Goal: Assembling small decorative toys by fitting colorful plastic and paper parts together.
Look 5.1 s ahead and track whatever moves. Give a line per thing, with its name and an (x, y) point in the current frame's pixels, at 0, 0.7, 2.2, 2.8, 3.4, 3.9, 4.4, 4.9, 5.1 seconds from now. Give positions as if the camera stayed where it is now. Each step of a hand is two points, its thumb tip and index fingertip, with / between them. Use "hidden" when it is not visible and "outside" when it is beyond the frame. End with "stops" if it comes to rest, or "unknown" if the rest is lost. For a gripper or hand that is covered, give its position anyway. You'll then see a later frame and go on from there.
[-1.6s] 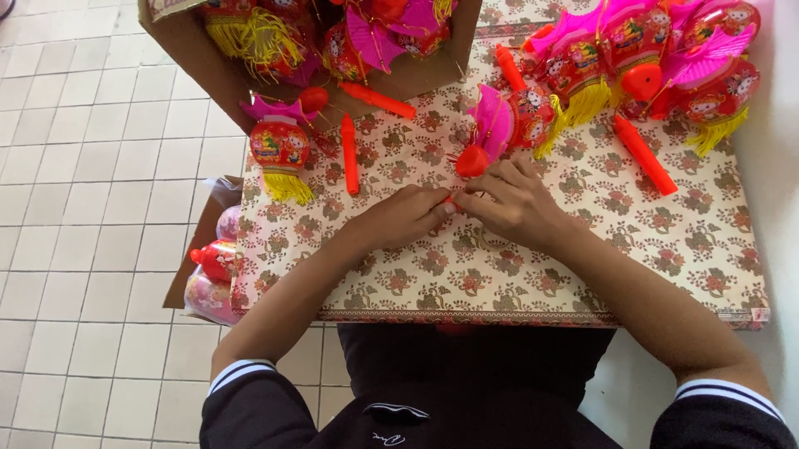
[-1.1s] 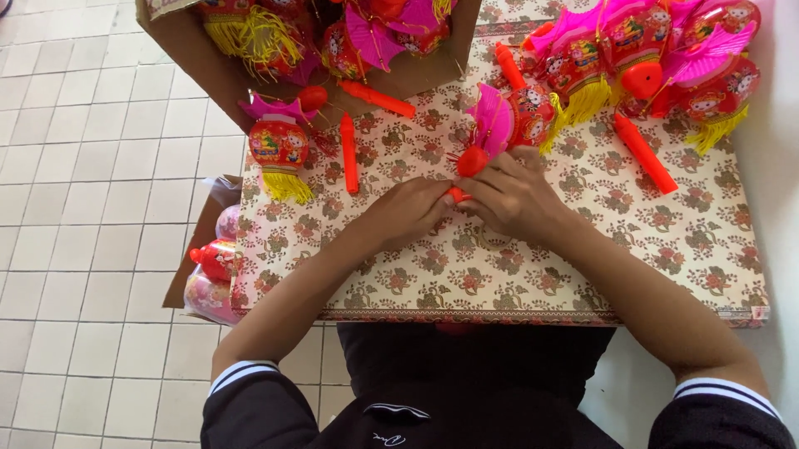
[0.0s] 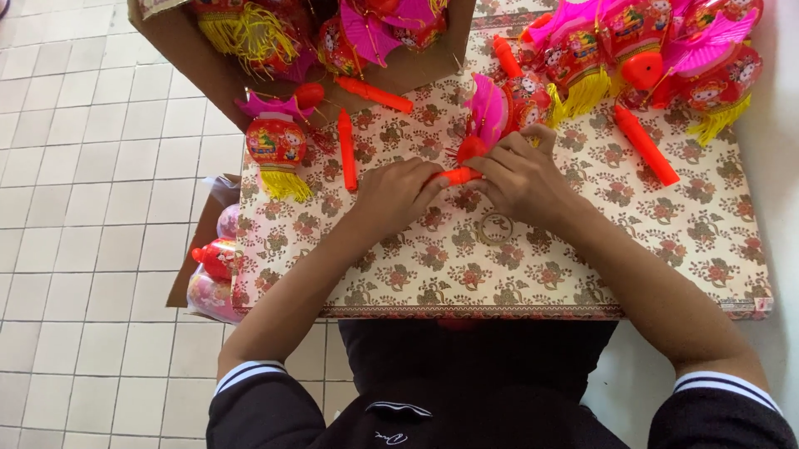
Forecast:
red toy lantern with pink top and yellow tassel: (512, 107) (512, 107) (512, 107) (512, 107) (512, 107) (512, 107) (503, 95) (496, 103) (490, 113)
orange-red plastic handle tube: (442, 180) (436, 179) (434, 188) (437, 183) (443, 179) (440, 184) (423, 151) (427, 137) (424, 135)
orange-red handle cap: (466, 175) (466, 176) (463, 184) (465, 181) (469, 175) (466, 182) (447, 137) (439, 121) (436, 116)
left hand: (445, 181)/(442, 172) (442, 180)/(433, 181) (453, 203)/(439, 179) (445, 193)/(444, 171) (445, 185)/(445, 167) (444, 185)/(444, 184) (424, 163)/(419, 150) (417, 151)/(429, 133) (417, 149)/(427, 131)
right hand: (462, 184)/(473, 164) (464, 185)/(473, 165) (463, 192)/(478, 181) (464, 190)/(476, 174) (463, 186)/(473, 169) (464, 187)/(473, 174) (523, 122)/(524, 96) (487, 144)/(515, 81) (484, 151)/(512, 101)

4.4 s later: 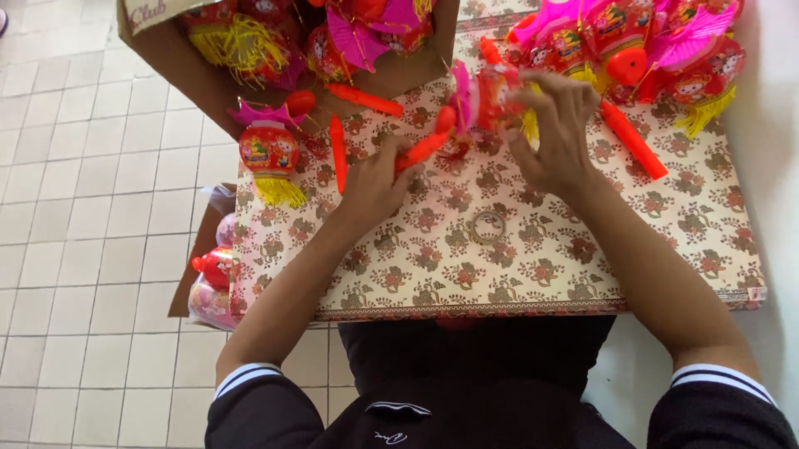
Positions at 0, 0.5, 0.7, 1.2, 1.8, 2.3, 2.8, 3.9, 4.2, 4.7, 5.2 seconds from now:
red toy lantern with pink top and yellow tassel: (489, 96) (485, 104) (479, 113) (486, 108) (478, 122) (473, 126) (485, 101) (465, 104) (454, 96) stops
orange-red plastic handle tube: (416, 153) (419, 139) (416, 137) (408, 147) (403, 135) (399, 137) (402, 135) (433, 177) (433, 187) (441, 186) (440, 185)
orange-red handle cap: (438, 138) (430, 123) (426, 119) (425, 127) (410, 119) (407, 119) (409, 118) (454, 165) (457, 180) stops
left hand: (417, 165)/(411, 152) (409, 153)/(421, 135) (409, 151)/(419, 133) (410, 156)/(419, 139) (397, 147)/(415, 145) (390, 146)/(411, 158) (402, 147)/(411, 152) (434, 186)/(450, 170) (444, 203)/(437, 156) (444, 198)/(438, 180) (440, 188)/(439, 178)
right hand: (512, 122)/(511, 97) (478, 144)/(503, 82) (475, 151)/(501, 102) (482, 141)/(513, 115) (472, 161)/(516, 118) (479, 163)/(517, 121) (479, 131)/(507, 87) (497, 131)/(494, 83) (487, 131)/(488, 111) (447, 190)/(467, 175) (446, 190)/(469, 172)

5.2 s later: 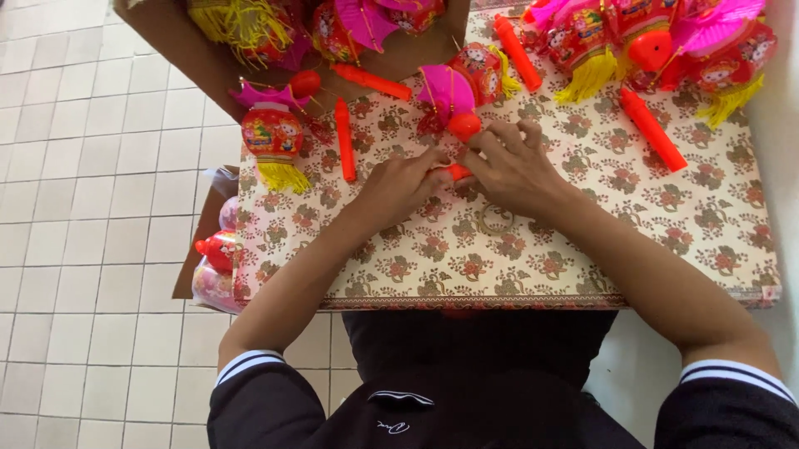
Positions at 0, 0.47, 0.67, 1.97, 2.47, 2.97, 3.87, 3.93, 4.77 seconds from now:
right hand: (453, 179)/(477, 160) (457, 175)/(477, 156) (456, 179)/(475, 157) (459, 179)/(473, 159) (455, 184)/(473, 162) (455, 183)/(470, 159) (457, 183)/(463, 159) (457, 184)/(464, 159) (462, 167)/(464, 147)

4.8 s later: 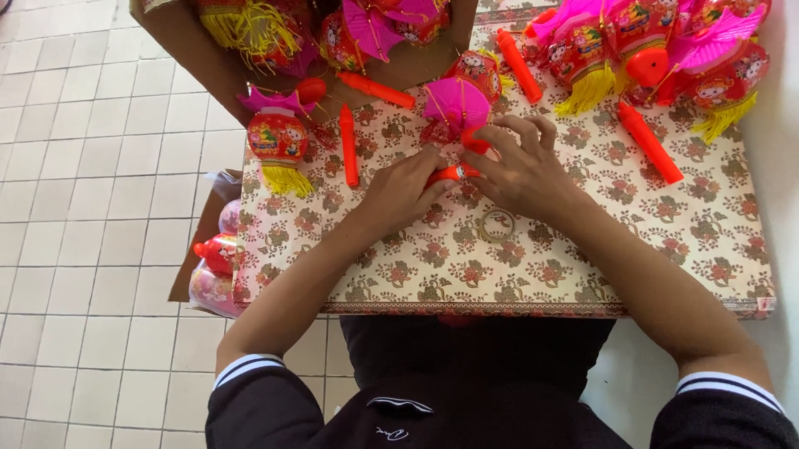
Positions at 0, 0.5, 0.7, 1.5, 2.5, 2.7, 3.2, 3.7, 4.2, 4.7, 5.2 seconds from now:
orange-red plastic handle tube: (441, 176) (443, 182) (444, 182) (443, 178) (429, 171) (432, 170) (433, 155) (436, 167) (435, 180) (444, 185) (436, 181)
blue and white battery: (461, 172) (464, 177) (465, 177) (502, 223) stops
blue and white battery: hidden hidden hidden hidden hidden hidden (489, 158) (500, 211) (497, 216) (492, 222) (492, 222)
left hand: (453, 185)/(445, 169) (457, 191)/(445, 173) (458, 193)/(445, 175) (458, 186)/(444, 171) (451, 172)/(456, 175) (452, 170)/(455, 178) (441, 165)/(431, 142) (450, 185)/(446, 150) (438, 190)/(444, 177) (449, 193)/(454, 177) (454, 189)/(463, 168)
right hand: (465, 175)/(468, 155) (458, 185)/(466, 168) (464, 179)/(472, 167) (502, 202)/(514, 207) (466, 195)/(462, 182) (462, 194)/(458, 182) (498, 162)/(498, 147) (503, 213)/(500, 205) (502, 218)/(493, 203) (482, 191)/(479, 177) (470, 190)/(469, 176)

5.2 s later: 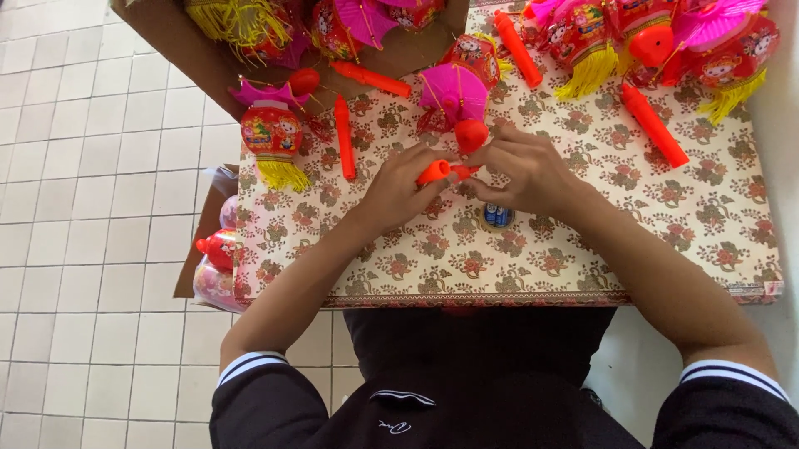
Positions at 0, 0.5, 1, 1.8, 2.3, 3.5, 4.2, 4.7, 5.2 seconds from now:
orange-red handle cap: (466, 171) (466, 165) (457, 177) (455, 178) (446, 184) (462, 174) (463, 165) (462, 158) (464, 155)
left hand: (450, 180)/(459, 158) (451, 178)/(452, 159) (449, 184)/(453, 173) (452, 183)/(455, 170) (443, 179)/(456, 193) (453, 182)/(457, 161) (449, 177)/(445, 154) (443, 176)/(439, 159) (437, 165)/(431, 164)
right hand: (467, 181)/(466, 166) (471, 169)/(466, 158) (466, 177)/(461, 172) (459, 184)/(462, 171) (457, 187)/(455, 181) (459, 170)/(469, 165) (469, 160)/(478, 156) (470, 157)/(477, 144) (465, 158)/(474, 142)

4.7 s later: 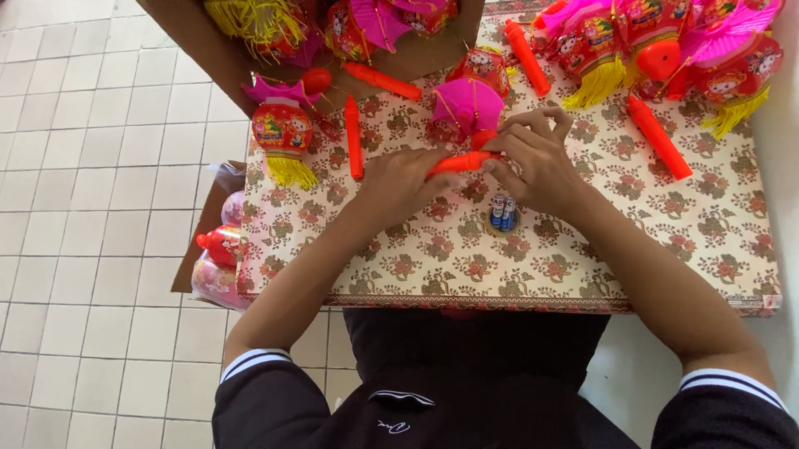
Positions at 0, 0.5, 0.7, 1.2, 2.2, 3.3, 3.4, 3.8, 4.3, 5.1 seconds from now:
left hand: (453, 178)/(450, 162) (448, 167)/(441, 166) (453, 176)/(446, 153) (450, 178)/(449, 154) (451, 169)/(442, 160) (449, 164)/(447, 143) (449, 164)/(447, 145) (449, 168)/(449, 149) (448, 163)/(445, 140) (455, 167)/(455, 145)
right hand: (480, 161)/(487, 149) (475, 162)/(484, 146) (475, 164)/(484, 147) (475, 166)/(487, 153) (471, 174)/(483, 162) (489, 149)/(497, 142) stops

